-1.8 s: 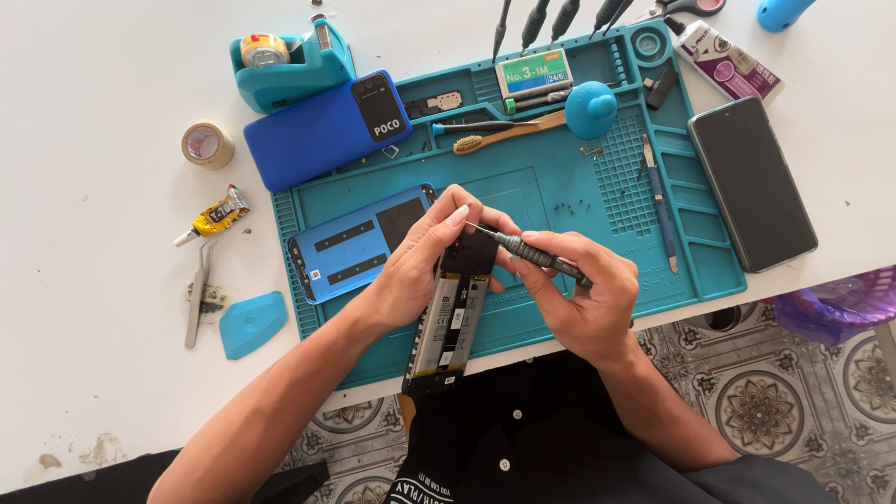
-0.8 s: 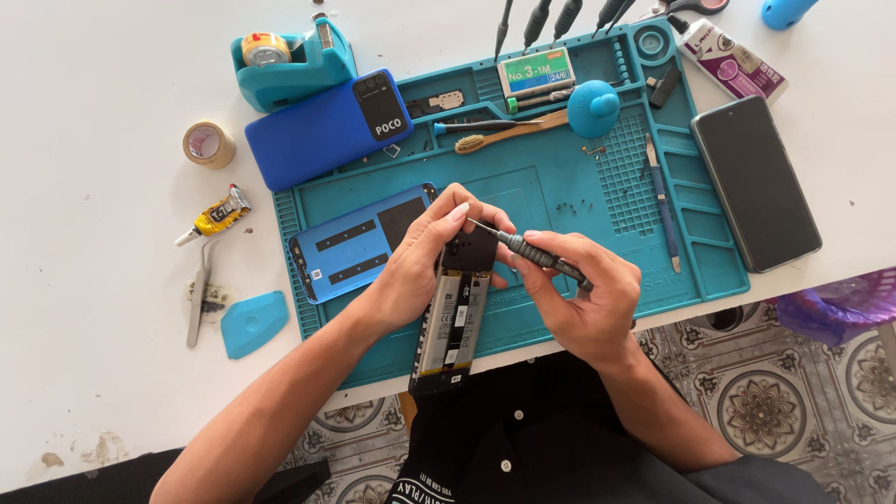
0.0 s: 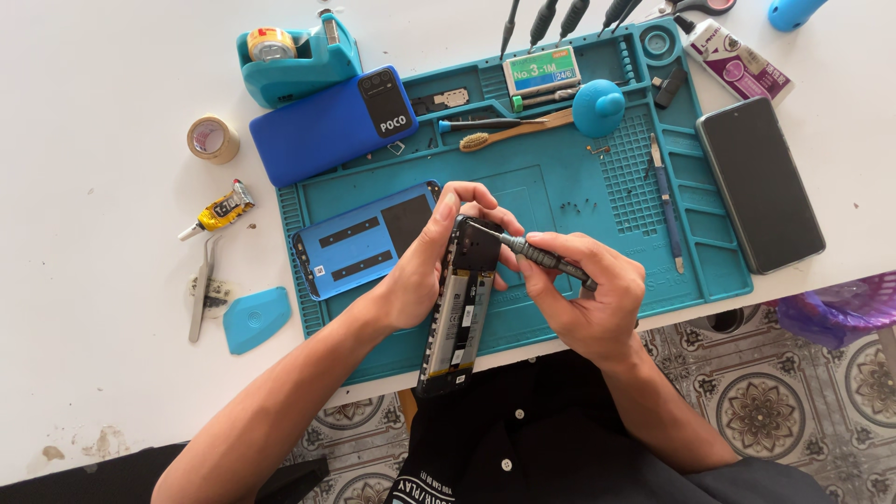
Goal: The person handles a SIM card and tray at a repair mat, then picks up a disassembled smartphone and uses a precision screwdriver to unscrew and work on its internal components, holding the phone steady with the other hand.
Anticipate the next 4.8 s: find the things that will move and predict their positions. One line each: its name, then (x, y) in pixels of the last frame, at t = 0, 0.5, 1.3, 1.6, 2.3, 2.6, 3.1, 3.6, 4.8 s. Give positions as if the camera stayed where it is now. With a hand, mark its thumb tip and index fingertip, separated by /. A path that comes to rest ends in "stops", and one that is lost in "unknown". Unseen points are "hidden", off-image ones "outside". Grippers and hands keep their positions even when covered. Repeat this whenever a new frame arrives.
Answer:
disassembled smartphone with exposed battery: (459, 305) (462, 316) (463, 321) stops
grey precision screwdriver: (540, 256) (545, 248) (543, 247) (544, 249) (549, 256) (625, 238) (554, 254) stops
left hand: (446, 196)/(493, 210) (447, 208)/(501, 226) (454, 218)/(501, 228) (457, 219)/(503, 227) (457, 221)/(503, 228) (458, 223)/(502, 231) (456, 223)/(505, 230) (457, 220)/(507, 231) (455, 225)/(507, 239)
right hand: (526, 259)/(534, 235) (530, 258)/(541, 229) (521, 256)/(539, 231) (518, 255)/(537, 233) (538, 263)/(556, 243) (604, 244)/(625, 216) (538, 265)/(544, 240) (537, 265)/(546, 239) (530, 260)/(542, 233)

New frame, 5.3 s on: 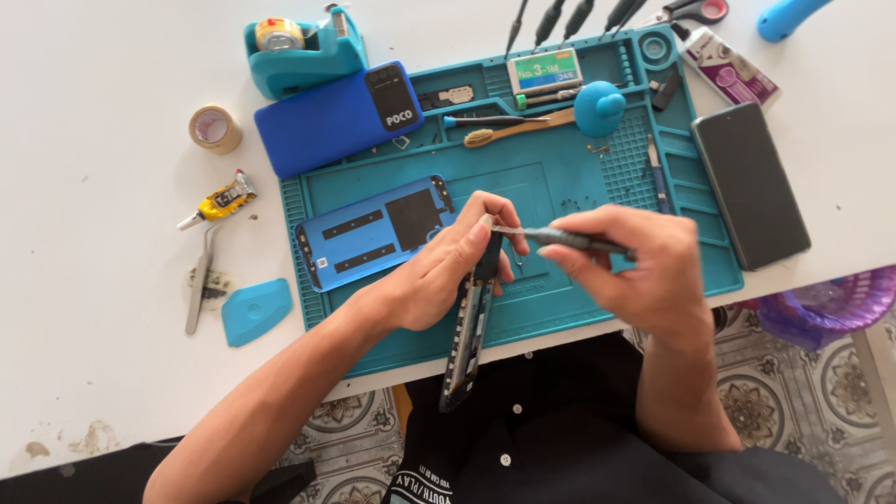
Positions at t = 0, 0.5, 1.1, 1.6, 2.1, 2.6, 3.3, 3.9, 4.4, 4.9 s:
disassembled smartphone with exposed battery: (470, 319) (475, 318) (478, 316) (459, 292) stops
grey precision screwdriver: (567, 239) (676, 223) (661, 216) (656, 231) (550, 250) (545, 244) (541, 256) (524, 270) stops
left hand: (475, 218)/(513, 234) (479, 213)/(516, 233) (478, 215)/(515, 233) (446, 174)/(505, 203) (436, 165)/(500, 200) stops
right hand: (556, 243)/(569, 222) (658, 218)/(675, 200) (640, 210)/(647, 197) (642, 230)/(714, 184) (530, 260)/(598, 227) (531, 255)/(594, 219) (527, 268)/(600, 234) (498, 304)/(549, 266) (503, 350)/(565, 269) (506, 294)/(568, 265)

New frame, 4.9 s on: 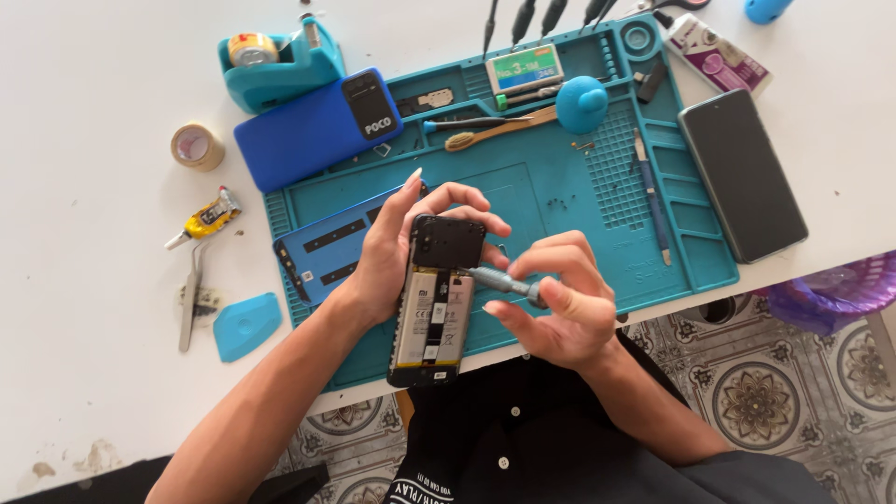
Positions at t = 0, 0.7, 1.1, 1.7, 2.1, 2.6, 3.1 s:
grey precision screwdriver: (504, 283) (504, 286) (553, 256) (637, 166) (633, 168) (599, 216) (562, 238)
right hand: (488, 302)/(542, 274) (491, 296)/(526, 271) (533, 263)/(607, 248) (630, 169)/(680, 144) (627, 171)/(675, 145) (602, 220)/(670, 198) (562, 247)/(624, 225)

